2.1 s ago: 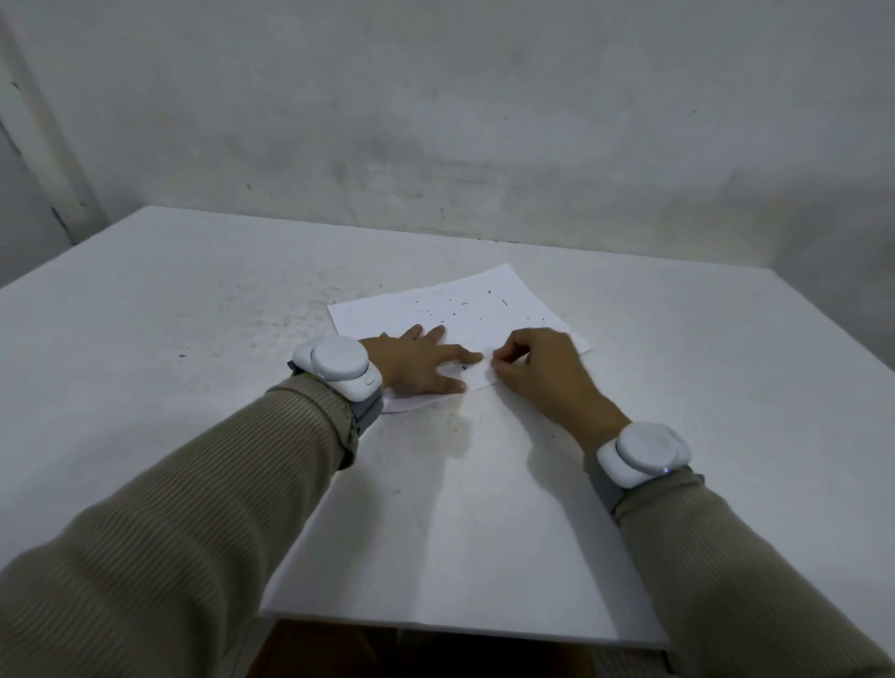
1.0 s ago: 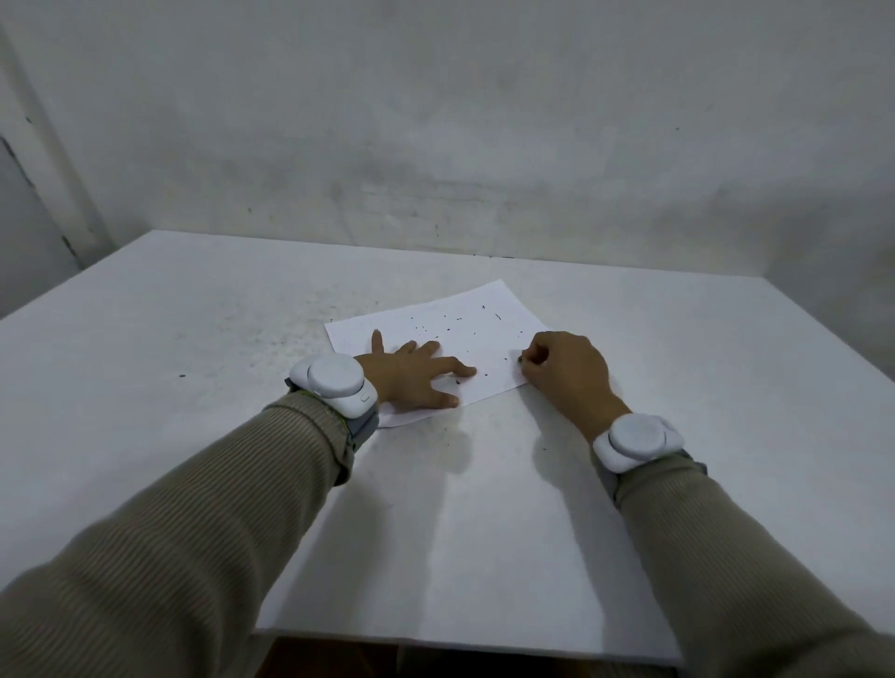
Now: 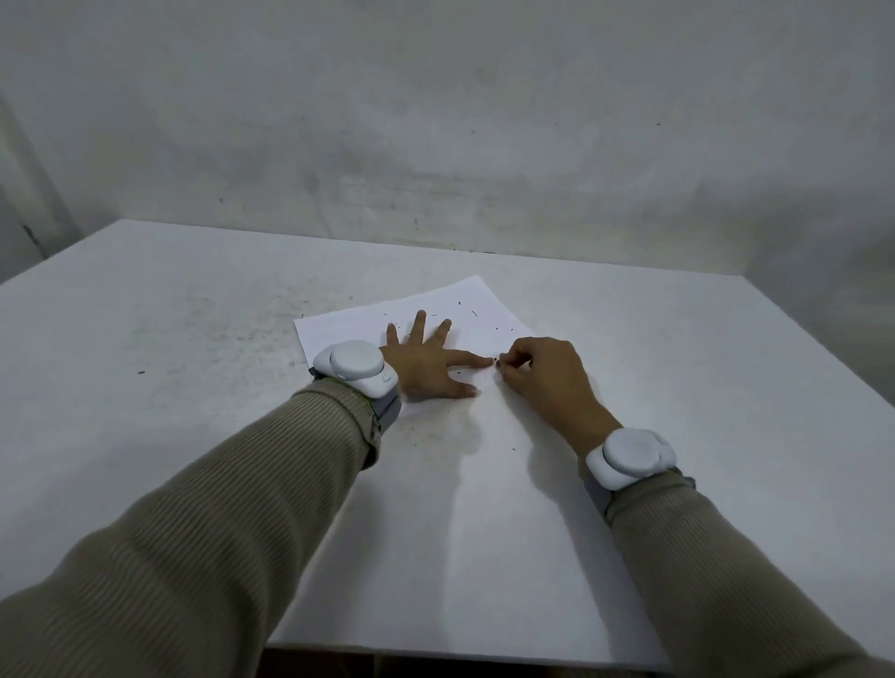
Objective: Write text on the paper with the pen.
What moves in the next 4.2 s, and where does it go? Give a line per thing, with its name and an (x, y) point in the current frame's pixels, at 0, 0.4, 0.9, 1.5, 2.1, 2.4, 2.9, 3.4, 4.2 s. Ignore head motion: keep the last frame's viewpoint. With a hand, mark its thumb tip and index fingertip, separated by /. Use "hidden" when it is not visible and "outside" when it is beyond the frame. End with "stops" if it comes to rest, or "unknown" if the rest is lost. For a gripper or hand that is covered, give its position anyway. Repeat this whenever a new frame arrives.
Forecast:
small worn eraser: (499, 362) (503, 360) (491, 365) (497, 357) (478, 373) (518, 355) (508, 361) (539, 348) (496, 375)
left hand: (479, 388)/(485, 355) (479, 390)/(483, 356) (479, 389)/(484, 351) (478, 390)/(487, 350) (478, 389)/(484, 348) (478, 391)/(488, 351) (476, 389)/(489, 349) (472, 394)/(488, 356) (500, 386)/(500, 350)
right hand: (505, 367)/(507, 375) (512, 363)/(512, 372) (497, 372)/(497, 380) (507, 360)/(505, 367) (488, 381)/(485, 385) (527, 357)/(529, 367) (515, 362)/(519, 369) (545, 349)/(542, 347) (503, 378)/(501, 382)

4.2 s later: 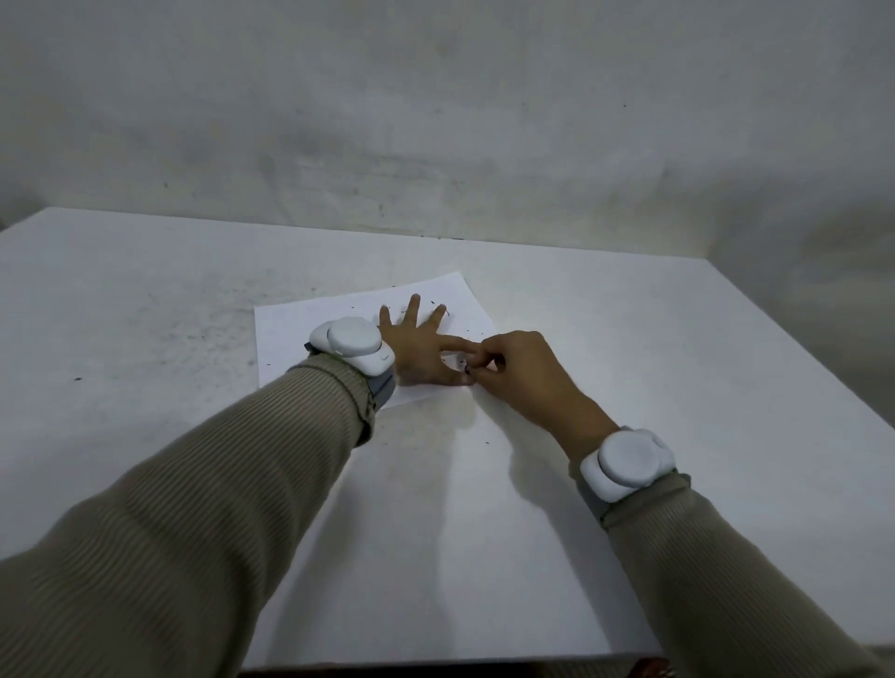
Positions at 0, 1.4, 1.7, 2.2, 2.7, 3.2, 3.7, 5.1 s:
small worn eraser: (468, 368) (494, 360) (502, 353) (505, 347) (508, 362) (508, 353) (517, 369) (506, 368)
right hand: (476, 370)/(473, 374) (505, 362)/(500, 368) (513, 353)/(510, 357) (513, 348)/(513, 350) (525, 360)/(516, 366) (516, 349)/(514, 351) (528, 363)/(523, 364) (523, 367)/(515, 371)

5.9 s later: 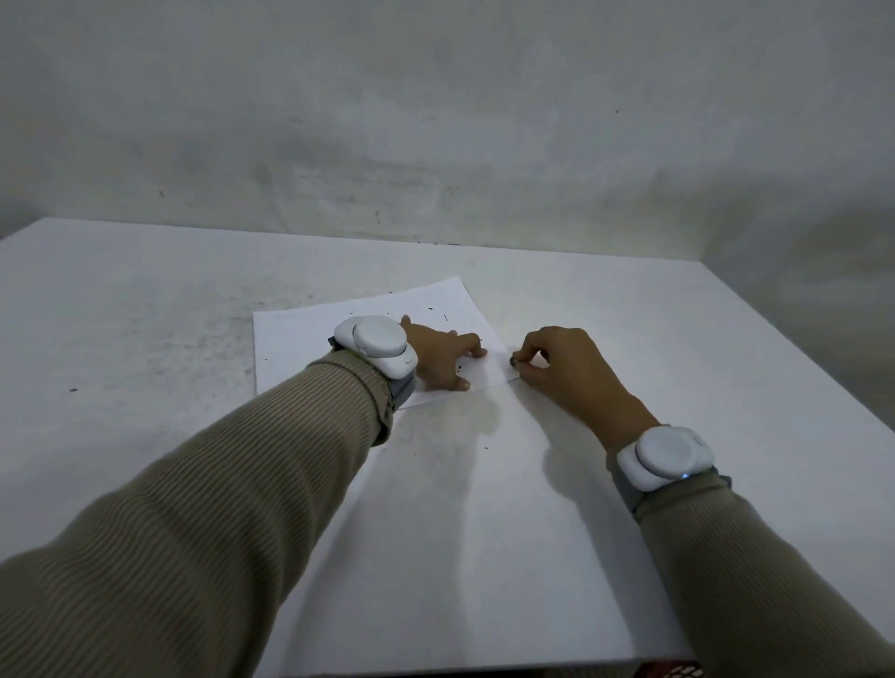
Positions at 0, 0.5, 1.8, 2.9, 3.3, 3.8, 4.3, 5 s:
white sheet of paper: (386, 335) (386, 337) (383, 336) (384, 337) (380, 349) stops
small worn eraser: (513, 361) (510, 373) (482, 372) (513, 346) (483, 353) (440, 345) (395, 347) (296, 324)
left hand: (469, 381)/(476, 346) (466, 385)/(475, 347) (469, 380)/(475, 343) (466, 382)/(481, 352) (466, 379)/(457, 344) (415, 361)/(406, 347) (398, 349)/(391, 352) (296, 314)/(298, 320)
right hand: (520, 364)/(520, 366) (520, 377)/(525, 379) (493, 370)/(490, 376) (519, 350)/(510, 343) (485, 351)/(482, 356) (441, 345)/(425, 337) (402, 338)/(401, 349) (451, 335)/(447, 337)

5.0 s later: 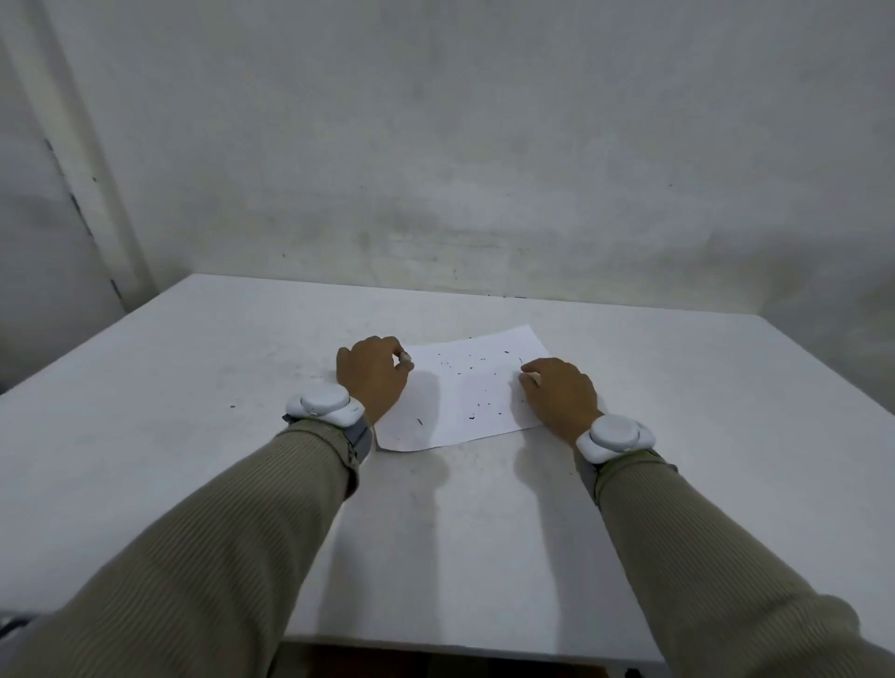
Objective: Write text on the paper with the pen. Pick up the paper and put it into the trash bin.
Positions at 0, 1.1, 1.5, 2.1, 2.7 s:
white sheet of paper: (461, 387) (523, 380) (530, 380) (541, 385) (592, 366)
left hand: (402, 351)/(401, 357) (392, 365)/(379, 352) (447, 373)/(418, 370) (439, 370)/(442, 374) (474, 350)/(478, 351)
right hand: (529, 374)/(524, 376) (580, 379)/(586, 385) (620, 400)/(632, 404) (642, 395)/(644, 389) (722, 386)/(717, 371)

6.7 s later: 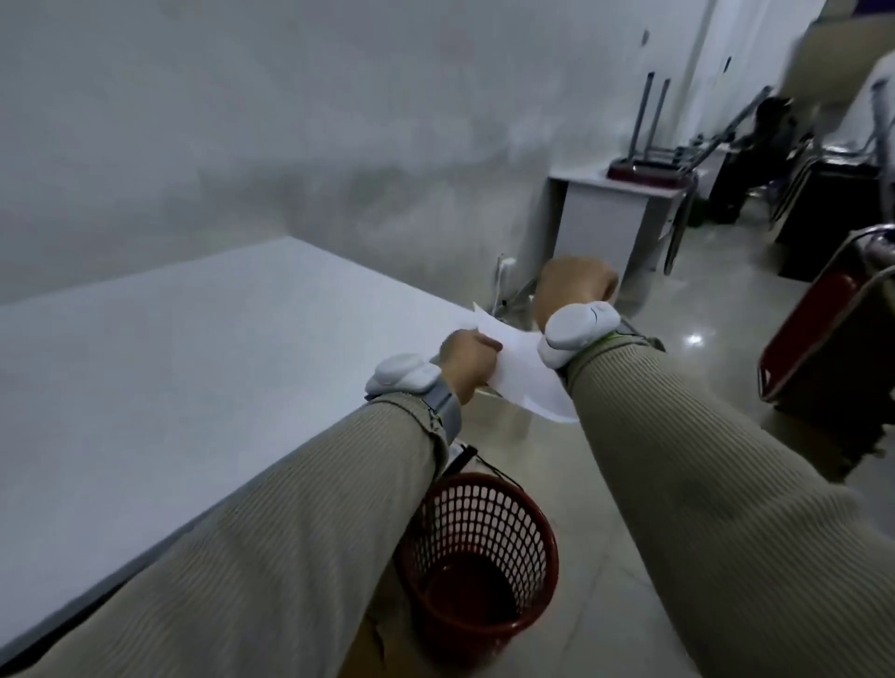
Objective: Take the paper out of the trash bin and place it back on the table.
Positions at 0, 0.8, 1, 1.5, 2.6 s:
white sheet of paper: (524, 368) (62, 349) outside (21, 370) (116, 307)
left hand: (489, 352)/(496, 346) outside outside outside (33, 350)/(26, 344)
right hand: (571, 291)/(555, 301) (174, 360)/(199, 330) (82, 405)/(149, 331) (97, 380)/(165, 335) (178, 308)/(217, 286)

